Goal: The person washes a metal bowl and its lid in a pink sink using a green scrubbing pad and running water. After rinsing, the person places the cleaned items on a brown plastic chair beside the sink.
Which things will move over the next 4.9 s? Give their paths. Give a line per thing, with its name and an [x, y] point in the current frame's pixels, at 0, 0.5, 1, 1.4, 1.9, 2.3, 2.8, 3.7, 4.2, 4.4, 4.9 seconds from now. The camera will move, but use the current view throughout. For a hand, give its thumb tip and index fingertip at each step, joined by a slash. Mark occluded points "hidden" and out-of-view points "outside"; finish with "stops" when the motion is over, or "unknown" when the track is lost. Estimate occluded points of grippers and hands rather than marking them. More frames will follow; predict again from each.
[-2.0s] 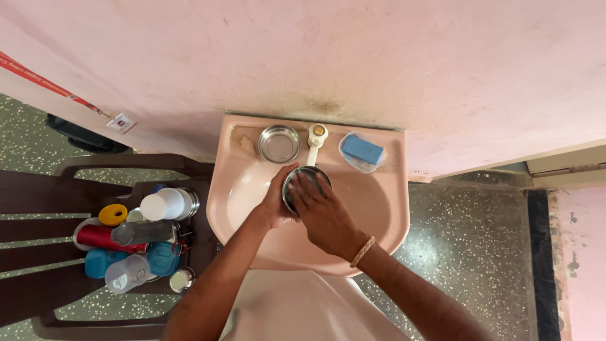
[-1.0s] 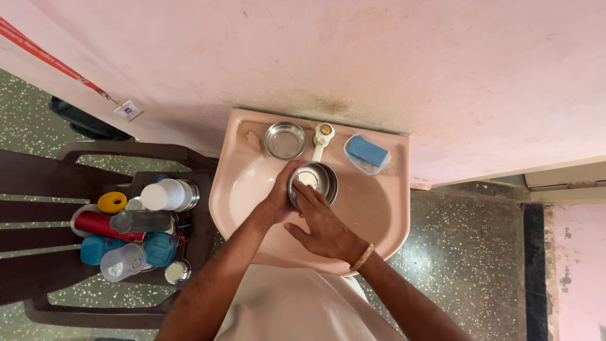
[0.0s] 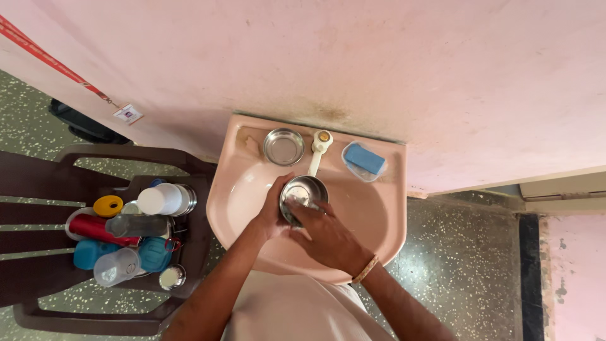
small steel bowl: [303, 199] [301, 197] [311, 189] [306, 190] [307, 189] [309, 192] [311, 196] [312, 196] [303, 191] [306, 191] [306, 185]
green scrubbing pad: [296, 214] [314, 194] [310, 201] [307, 206] [315, 205] [320, 209] [316, 194] [316, 194] [315, 204] [315, 203] [305, 197]
left hand: [289, 176]/[308, 190] [290, 170]/[308, 192] [299, 165]/[314, 188] [294, 165]/[308, 186] [292, 165]/[312, 184] [305, 175]/[310, 174] [303, 171]/[320, 194] [304, 173]/[320, 184] [302, 184]/[303, 171] [304, 180]/[308, 167] [292, 164]/[310, 174]
right hand: [290, 234]/[290, 205] [322, 191]/[316, 186] [311, 211]/[306, 183] [297, 218]/[300, 200] [304, 215]/[309, 203] [309, 200]/[307, 206] [311, 211]/[314, 205] [312, 206]/[315, 199] [309, 197]/[304, 199] [314, 185]/[309, 189] [306, 207]/[307, 201]

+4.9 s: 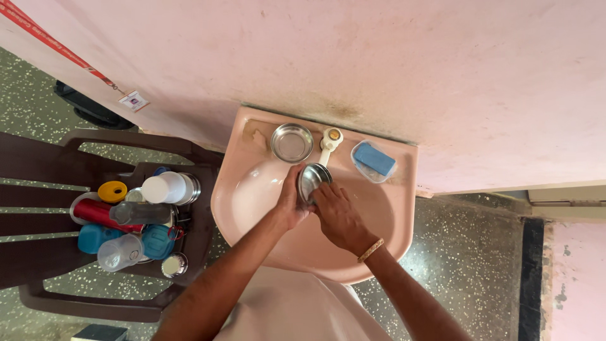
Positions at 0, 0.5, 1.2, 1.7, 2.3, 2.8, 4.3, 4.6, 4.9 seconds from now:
small steel bowl: [313, 185] [310, 177] [316, 180] [299, 179] [307, 191] [311, 199] [312, 202] [318, 200] [313, 203]
green scrubbing pad: [312, 198] [314, 177] [331, 195] [329, 185] [340, 191] [334, 192] [325, 199] [333, 198] [327, 196]
left hand: [301, 163]/[318, 173] [297, 163]/[311, 157] [320, 182]/[316, 158] [281, 162]/[307, 163] [313, 174]/[308, 176] [298, 175]/[319, 180] [306, 175]/[320, 176] [310, 178]/[326, 180] [301, 176]/[321, 179]
right hand: [313, 209]/[314, 202] [306, 185]/[311, 183] [332, 165]/[319, 171] [343, 181]/[337, 182] [340, 184]/[334, 174] [327, 190]/[326, 178] [329, 214]/[325, 200] [336, 216]/[330, 193] [325, 242]/[310, 210]

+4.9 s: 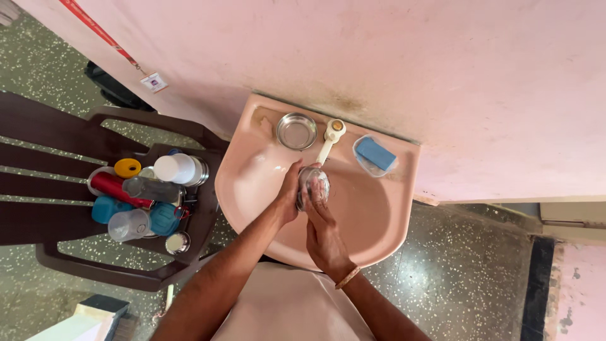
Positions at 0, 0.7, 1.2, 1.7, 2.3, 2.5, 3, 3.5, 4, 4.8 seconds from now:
small steel bowl: [312, 189] [305, 193] [312, 191] [306, 188] [318, 184] [312, 182] [326, 176] [317, 180] [321, 183] [307, 182]
green scrubbing pad: [324, 180] [305, 170] [323, 169] [323, 171] [323, 173] [316, 175] [329, 193] [323, 171] hidden hidden
left hand: [301, 162]/[321, 166] [301, 169]/[314, 179] [306, 168]/[318, 178] [304, 162]/[323, 177] [319, 171]/[320, 190] [308, 168]/[315, 187] [315, 158]/[323, 172] [315, 157]/[321, 180] [303, 152]/[304, 181] [284, 154]/[290, 168]
right hand: [317, 222]/[305, 190] [307, 176]/[301, 161] [332, 172]/[319, 164] [303, 192]/[301, 172] [333, 169]/[323, 162] [316, 184]/[316, 163] [342, 179]/[324, 170] [329, 176]/[321, 163] [345, 180]/[329, 174] [337, 180]/[326, 177]

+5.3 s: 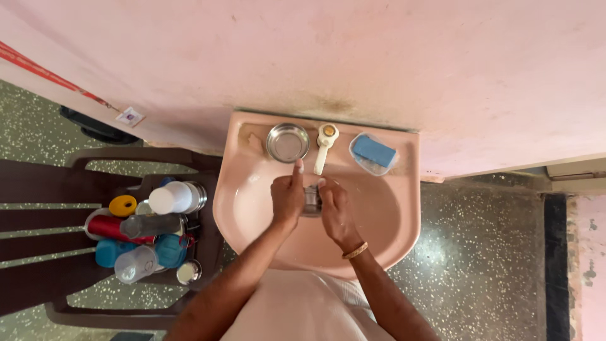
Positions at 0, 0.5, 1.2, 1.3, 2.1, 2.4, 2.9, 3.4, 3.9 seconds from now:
green scrubbing pad: [319, 197] [316, 194] [318, 188] [316, 190] [340, 200] [337, 186] [333, 183] [328, 180] [324, 188]
left hand: [301, 164]/[296, 196] [312, 173]/[305, 203] [305, 169]/[305, 199] [309, 170]/[305, 201] [295, 166]/[305, 182] [302, 175]/[316, 180] [302, 177]/[323, 186] [302, 174]/[323, 177] [299, 178]/[324, 179]
right hand: [324, 185]/[323, 199] [321, 195]/[320, 199] [331, 190]/[327, 193] [330, 188]/[325, 193] [342, 186]/[328, 183] [345, 179]/[330, 182] [309, 207]/[308, 180] [327, 190]/[327, 168] [325, 196]/[320, 171]

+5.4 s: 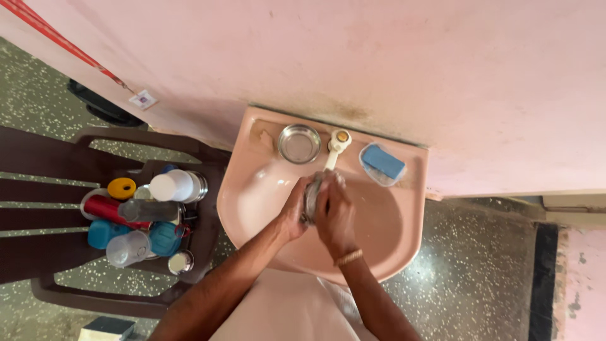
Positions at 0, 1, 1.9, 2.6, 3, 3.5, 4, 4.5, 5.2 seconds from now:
small steel bowl: [314, 198] [319, 202] [316, 203] [321, 202] [329, 197] [320, 203] [324, 197] [328, 202] [336, 198]
green scrubbing pad: [323, 189] [325, 191] [314, 204] [325, 195] [341, 206] [329, 191] [334, 189] [345, 196] [351, 193]
left hand: [311, 176]/[326, 183] [313, 174]/[327, 187] [316, 173]/[330, 191] [317, 178]/[321, 207] [315, 177]/[325, 196] [323, 173]/[322, 197] [323, 167]/[314, 192] [323, 165]/[318, 193] [332, 164]/[320, 193]
right hand: [323, 193]/[323, 181] [329, 198]/[327, 187] [323, 207]/[318, 190] [331, 204]/[327, 189] [349, 189]/[335, 190] [331, 192]/[329, 199] [335, 194]/[339, 183] [352, 192]/[340, 194] [353, 192]/[344, 197]

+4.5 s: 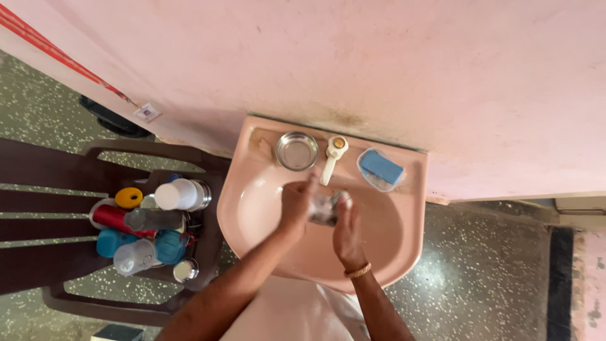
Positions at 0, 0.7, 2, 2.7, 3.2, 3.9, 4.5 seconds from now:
small steel bowl: [322, 207] [330, 203] [322, 205] [309, 214] [318, 226] [319, 234] [272, 194]
green scrubbing pad: [339, 202] [345, 198] [319, 216] [331, 189] [349, 228] [322, 230] [312, 198]
left hand: [316, 171]/[312, 199] [325, 170]/[314, 199] [307, 185]/[331, 186] [300, 189]/[324, 196] [321, 257]/[312, 191] [322, 255]/[318, 205] [285, 216]/[260, 171]
right hand: [346, 198]/[334, 199] [347, 197]/[339, 202] [309, 228]/[308, 198] [338, 194]/[330, 183] [359, 220]/[341, 220] [323, 231]/[317, 225] [319, 183]/[311, 195]

